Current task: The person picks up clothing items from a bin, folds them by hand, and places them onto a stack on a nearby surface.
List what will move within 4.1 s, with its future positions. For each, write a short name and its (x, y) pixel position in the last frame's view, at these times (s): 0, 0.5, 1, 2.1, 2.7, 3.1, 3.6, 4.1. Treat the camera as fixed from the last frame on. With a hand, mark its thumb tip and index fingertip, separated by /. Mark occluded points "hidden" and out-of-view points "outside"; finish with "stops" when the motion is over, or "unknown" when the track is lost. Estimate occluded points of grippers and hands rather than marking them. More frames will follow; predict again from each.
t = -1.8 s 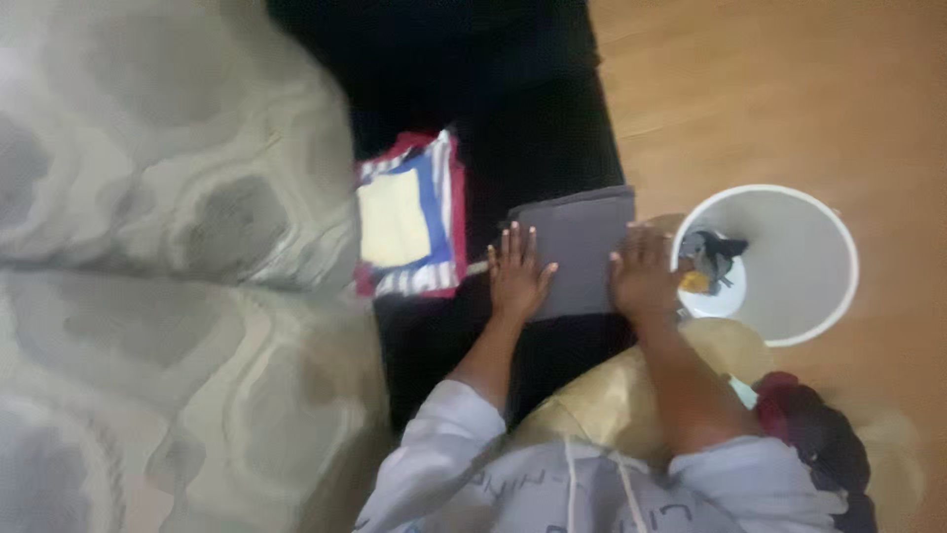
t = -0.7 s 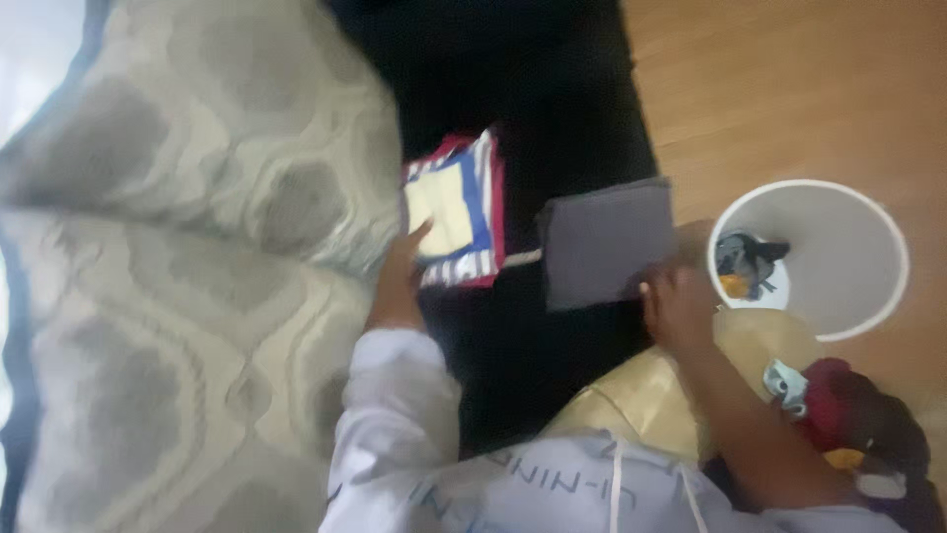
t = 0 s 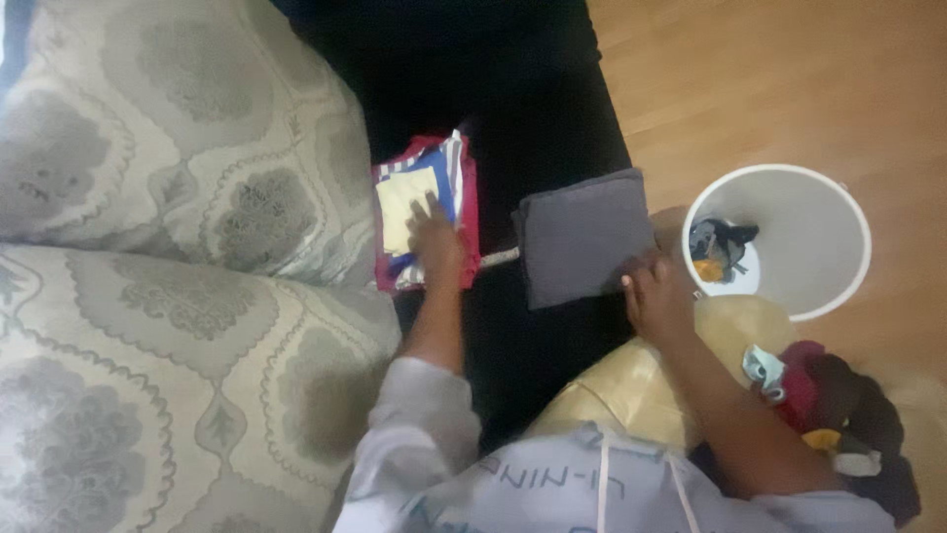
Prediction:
stack of folded cream, blue and striped clothes: (419, 210) (470, 219) (599, 256) (598, 219) (606, 218) (460, 124) (410, 225) (410, 222)
left hand: (460, 232)/(422, 195) (435, 250)/(441, 222) (633, 328)/(615, 255) (552, 219)/(531, 225) (580, 225)/(563, 206) (445, 177)/(435, 164) (410, 248)/(414, 240) (424, 232)/(386, 222)
right hand: (625, 276)/(631, 258) (584, 249)/(561, 247) (645, 247)/(606, 243) (656, 235)/(636, 249) (678, 249)/(642, 255) (677, 257)/(648, 269) (673, 257)/(647, 274) (660, 262)/(644, 276)

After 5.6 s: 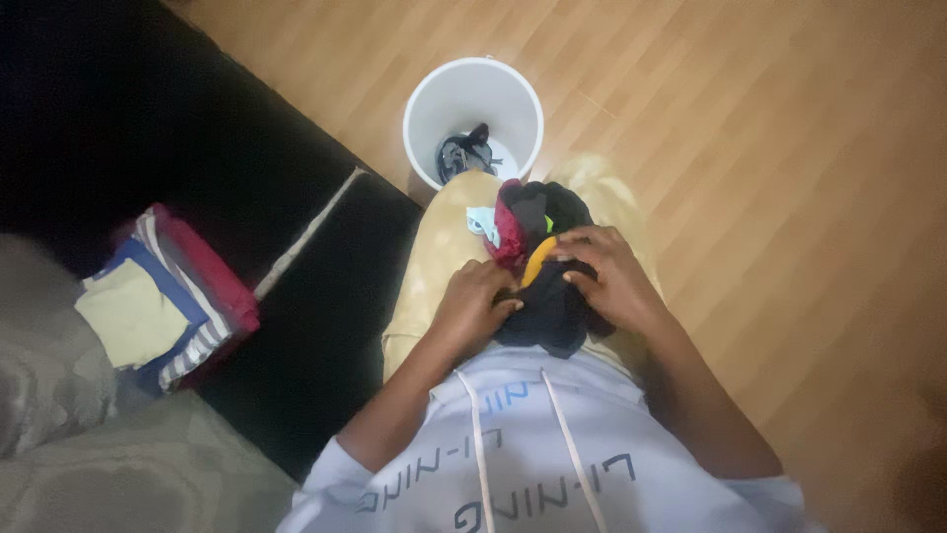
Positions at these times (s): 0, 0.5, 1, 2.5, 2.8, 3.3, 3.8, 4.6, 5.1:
black underwear: (550, 306) (524, 274) (490, 267) (460, 227) (435, 227) (431, 232) (389, 207) (332, 240) (306, 223)
left hand: (518, 306)/(515, 288) (434, 249)/(433, 249) (476, 241)/(481, 231) (350, 231)/(348, 189) (336, 249)/(353, 195) (271, 259)/(293, 231) (245, 259)/(224, 227) (276, 282)/(171, 235) (238, 266)/(226, 243)
right hand: (568, 276)/(556, 250) (589, 233)/(586, 222) (513, 281)/(511, 203) (577, 162)/(538, 109) (510, 209)/(495, 197) (559, 195)/(535, 187) (528, 153)/(513, 100) (451, 161)/(427, 167) (394, 174)/(372, 168)

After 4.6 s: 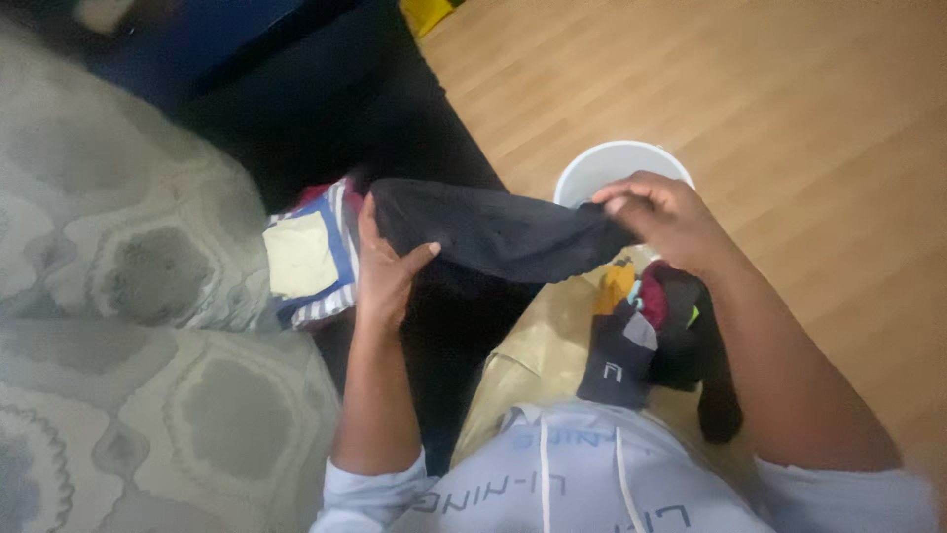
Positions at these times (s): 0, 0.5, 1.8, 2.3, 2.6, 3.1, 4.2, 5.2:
black underwear: (500, 232) (469, 214) (468, 272) (467, 268) (464, 266) (468, 268) (477, 274) (493, 256)
left hand: (436, 250)/(379, 186) (394, 230)/(393, 209) (455, 297)/(447, 288) (458, 304)/(452, 300) (456, 309)/(451, 300) (440, 301)/(439, 301) (449, 268)/(436, 264) (491, 262)/(471, 270)
right hand: (622, 204)/(599, 202) (557, 200)/(541, 189) (502, 257)/(488, 246) (491, 251)/(482, 244) (473, 269)/(466, 267) (484, 287)/(463, 268) (538, 260)/(526, 252) (536, 265)/(530, 258)

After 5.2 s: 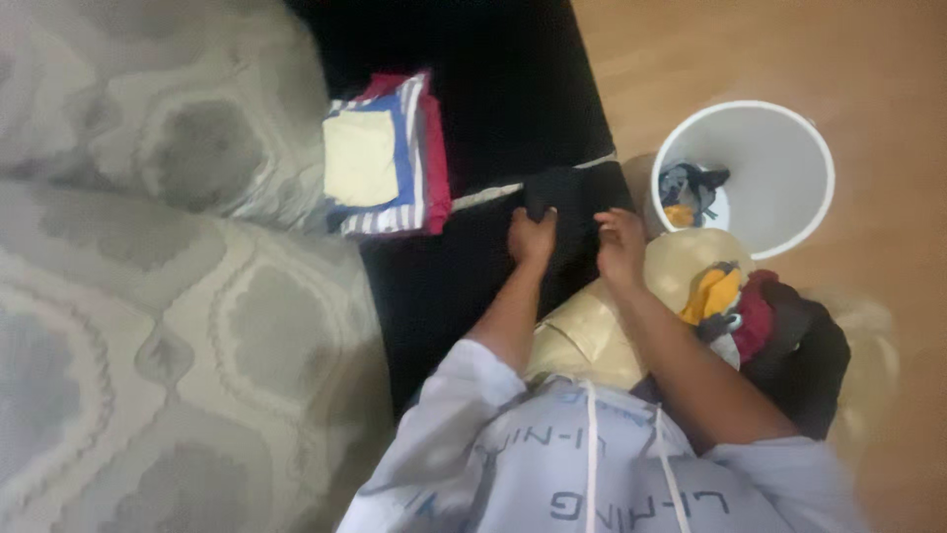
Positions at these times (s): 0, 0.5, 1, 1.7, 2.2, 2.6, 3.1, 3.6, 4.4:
black underwear: (556, 204) (435, 246) (422, 261) hidden hidden hidden hidden hidden hidden
red lace underwear: (755, 314) (755, 314) (755, 314) (755, 314) (742, 398) (782, 369) (788, 348) (751, 211) (730, 195)
left hand: (553, 211)/(527, 212) (432, 250)/(438, 243) (475, 281)/(484, 283) (697, 302)/(696, 286) (742, 348)/(819, 335) (749, 307)/(759, 298) (745, 261)/(757, 264) (692, 166)/(726, 152) (585, 215)/(614, 202)
right hand: (604, 229)/(600, 219) (638, 222)/(643, 207) (596, 250)/(600, 235) (801, 338)/(801, 329) (829, 455)/(829, 443) (900, 380)/(891, 362) (888, 359)/(897, 331) (894, 163)/(917, 148) outside

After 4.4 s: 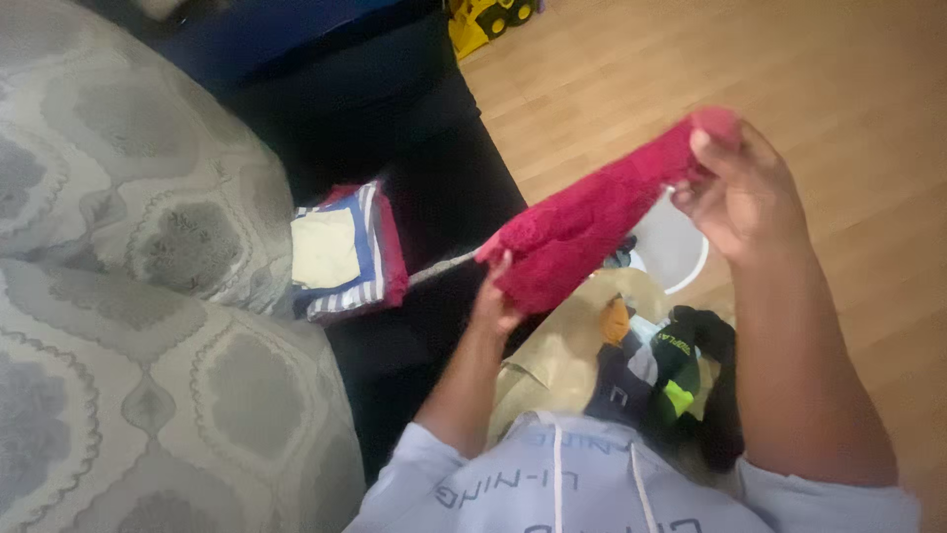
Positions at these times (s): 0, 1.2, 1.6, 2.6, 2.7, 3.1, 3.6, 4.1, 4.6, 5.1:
red lace underwear: (599, 215) (529, 236) (515, 201) (519, 227) (526, 228) (545, 184) (531, 194) (445, 229) (482, 290) (485, 253)
left hand: (501, 250)/(525, 239) (424, 229)/(432, 217) (360, 189)/(379, 177) (442, 150)/(428, 130) (493, 160)/(485, 118) (525, 154)/(528, 75) (502, 134)/(503, 104) (355, 189)/(357, 182) (402, 271)/(414, 268) (367, 248)/(387, 237)
right hand: (697, 142)/(704, 131) (627, 173)/(628, 158) (668, 148)/(621, 134) (598, 120)/(602, 114) (543, 139)/(545, 130) (552, 132)/(534, 78) (579, 233)/(562, 231) (589, 242)/(584, 226) (584, 275)/(578, 275) (621, 228)/(623, 227)

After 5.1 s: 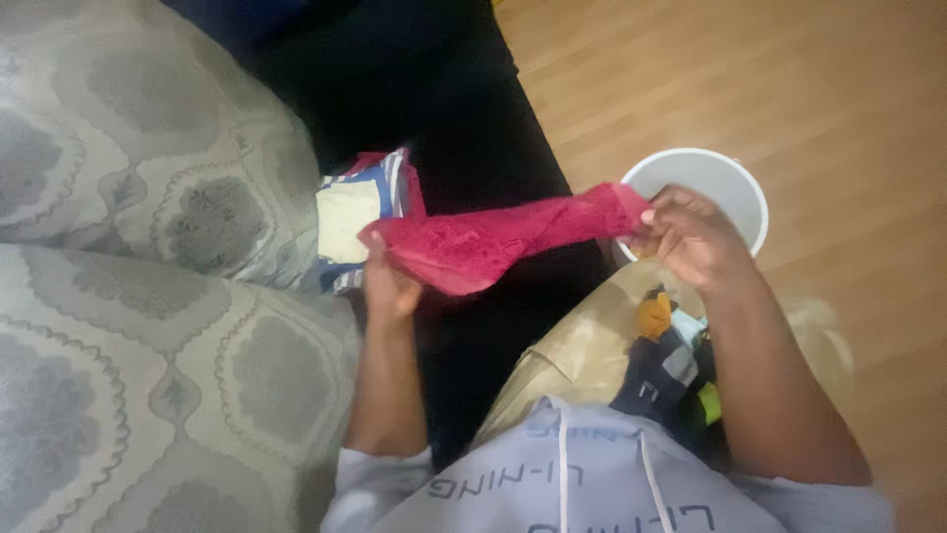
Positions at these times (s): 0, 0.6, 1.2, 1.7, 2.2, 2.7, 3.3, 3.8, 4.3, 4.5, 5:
red lace underwear: (500, 240) (578, 241) (595, 248) (654, 295) (648, 293) (653, 293) (640, 290) (634, 284) (641, 291) (644, 293) (671, 282)
left hand: (377, 233)/(397, 220) (478, 260)/(472, 247) (485, 271)/(480, 273) (555, 327)/(544, 330) (564, 305)/(552, 299) (559, 291)/(553, 296) (573, 303)/(568, 312) (630, 346)/(620, 312) (589, 305)/(576, 308) (578, 294)/(573, 308) (570, 275)/(572, 272)
right hand: (650, 213)/(653, 212) (681, 194)/(684, 189) (715, 214)/(717, 206) (806, 324)/(813, 322) (791, 324)/(795, 319) (775, 328)/(783, 319) (732, 341)/(732, 341) (728, 352)/(723, 351) (742, 345)/(734, 343) (751, 343)/(744, 342) (810, 297)/(798, 297)

